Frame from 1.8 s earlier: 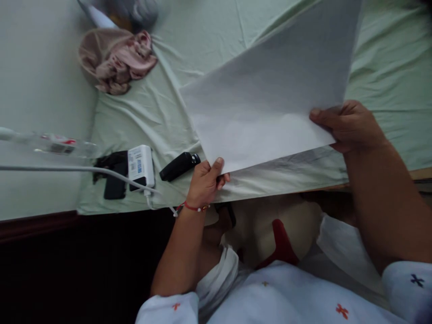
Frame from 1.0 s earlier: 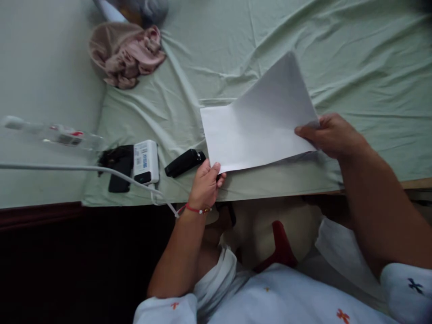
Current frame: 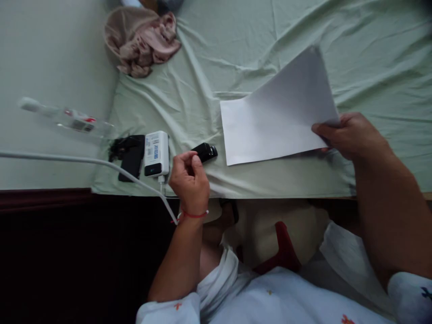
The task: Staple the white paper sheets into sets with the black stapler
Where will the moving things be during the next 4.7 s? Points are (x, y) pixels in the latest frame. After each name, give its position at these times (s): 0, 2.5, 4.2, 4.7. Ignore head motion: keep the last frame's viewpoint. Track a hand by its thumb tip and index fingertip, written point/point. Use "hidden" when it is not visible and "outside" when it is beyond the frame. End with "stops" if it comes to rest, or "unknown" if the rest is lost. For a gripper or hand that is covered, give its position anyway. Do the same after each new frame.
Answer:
stack of white paper sheets: (280, 117) (279, 118) (339, 74) (349, 63)
black stapler: (201, 154) (207, 162) stops
left hand: (195, 156)/(196, 154) (213, 159)/(211, 153) (270, 130)/(256, 143) (271, 127)/(254, 146)

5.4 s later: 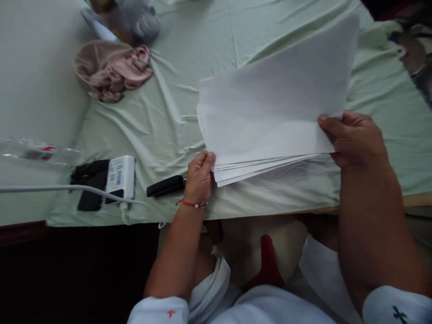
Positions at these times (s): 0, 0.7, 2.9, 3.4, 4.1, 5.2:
stack of white paper sheets: (277, 110) (246, 91) (271, 133) (274, 125) (246, 137) (253, 142)
right hand: (311, 116)/(322, 118) (306, 139)/(318, 127) (302, 131)/(310, 135) (305, 124)/(315, 124) (244, 181)/(252, 177) (233, 178)/(236, 177)

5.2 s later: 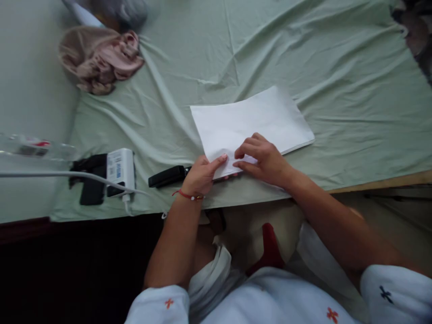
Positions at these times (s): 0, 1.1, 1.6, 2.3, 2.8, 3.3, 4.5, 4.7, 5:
stack of white paper sheets: (252, 128) (249, 132) (250, 131) (257, 123) (257, 122) (258, 121) (263, 117) (270, 104) (267, 108)
left hand: (234, 154)/(232, 157) (235, 168)/(230, 170) (230, 166)/(226, 168) (214, 166)/(206, 153) (213, 163)/(202, 147) (214, 161)/(199, 143) (220, 162)/(203, 147) (212, 154)/(200, 145) (220, 155)/(209, 138)
right hand: (233, 166)/(236, 164) (291, 126)/(300, 108) (289, 123)/(291, 128) (296, 123)/(294, 123) (297, 124)/(295, 123) (296, 125)/(296, 124) (297, 125)/(299, 120) (308, 121)/(313, 113) (305, 128)/(313, 116)

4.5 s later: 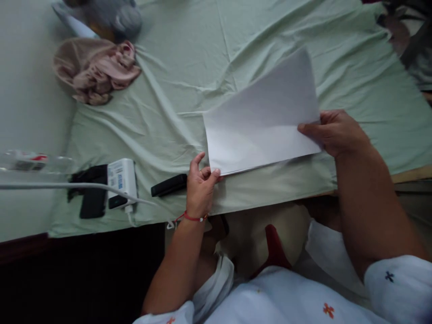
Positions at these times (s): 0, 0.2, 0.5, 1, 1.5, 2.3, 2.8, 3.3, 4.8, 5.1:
stack of white paper sheets: (263, 121) (271, 110) (269, 114) (268, 140) (270, 111) (247, 124) (249, 122) (247, 131) (238, 136) (237, 135)
left hand: (224, 168)/(205, 153) (216, 160)/(202, 151) (224, 161)/(211, 144) (225, 166)/(213, 157) (220, 159)/(216, 157) (228, 169)/(221, 166) (218, 181)/(212, 180) (202, 183)/(196, 182) (173, 173)/(175, 161) (178, 174)/(177, 161)
right hand: (297, 128)/(298, 123) (308, 125)/(312, 117) (306, 132)/(312, 120) (293, 140)/(302, 129) (295, 131)/(304, 130) (287, 136)/(294, 133) (280, 134)/(289, 135) (275, 138)/(285, 138) (267, 145)/(270, 148) (262, 145)/(268, 147)

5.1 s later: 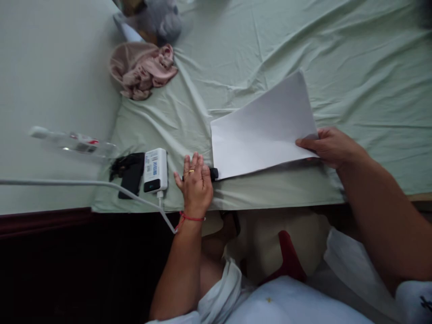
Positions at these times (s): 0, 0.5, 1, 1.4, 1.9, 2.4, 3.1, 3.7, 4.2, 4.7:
stack of white paper sheets: (267, 132) (270, 131) (297, 103) (277, 117) (281, 99) (266, 102) (257, 111) (278, 107) (303, 104) (307, 102)
left hand: (205, 167)/(205, 154) (200, 165)/(196, 155) (210, 153)/(222, 148) (240, 142)/(241, 150) (240, 138)/(238, 153) (237, 139)/(231, 156) unknown
right hand: (292, 145)/(300, 146) (300, 139)/(304, 141) (331, 123)/(343, 123) (326, 120)/(330, 127) (341, 115)/(345, 122) (331, 122)/(335, 117) (329, 121)/(325, 124) (330, 118)/(330, 117) (329, 127)/(334, 126) (332, 120)/(334, 120)

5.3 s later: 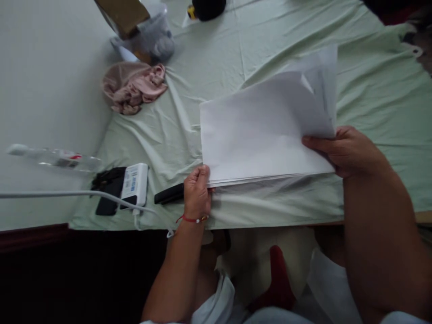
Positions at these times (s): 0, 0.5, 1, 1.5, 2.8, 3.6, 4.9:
stack of white paper sheets: (269, 131) (273, 120) (273, 119) (271, 119) (274, 118) (271, 130) (259, 138)
left hand: (211, 162)/(207, 173) (218, 164)/(208, 173) (209, 164)/(205, 174) (211, 174)/(207, 172) (214, 170)/(198, 168) (212, 168)/(204, 173) (208, 163)/(204, 161)
right hand: (298, 142)/(307, 142) (300, 138)/(311, 138) (296, 135)/(310, 134) (296, 136)/(309, 135) (301, 140)/(313, 135) (298, 142)/(303, 139) (298, 141)/(305, 132)

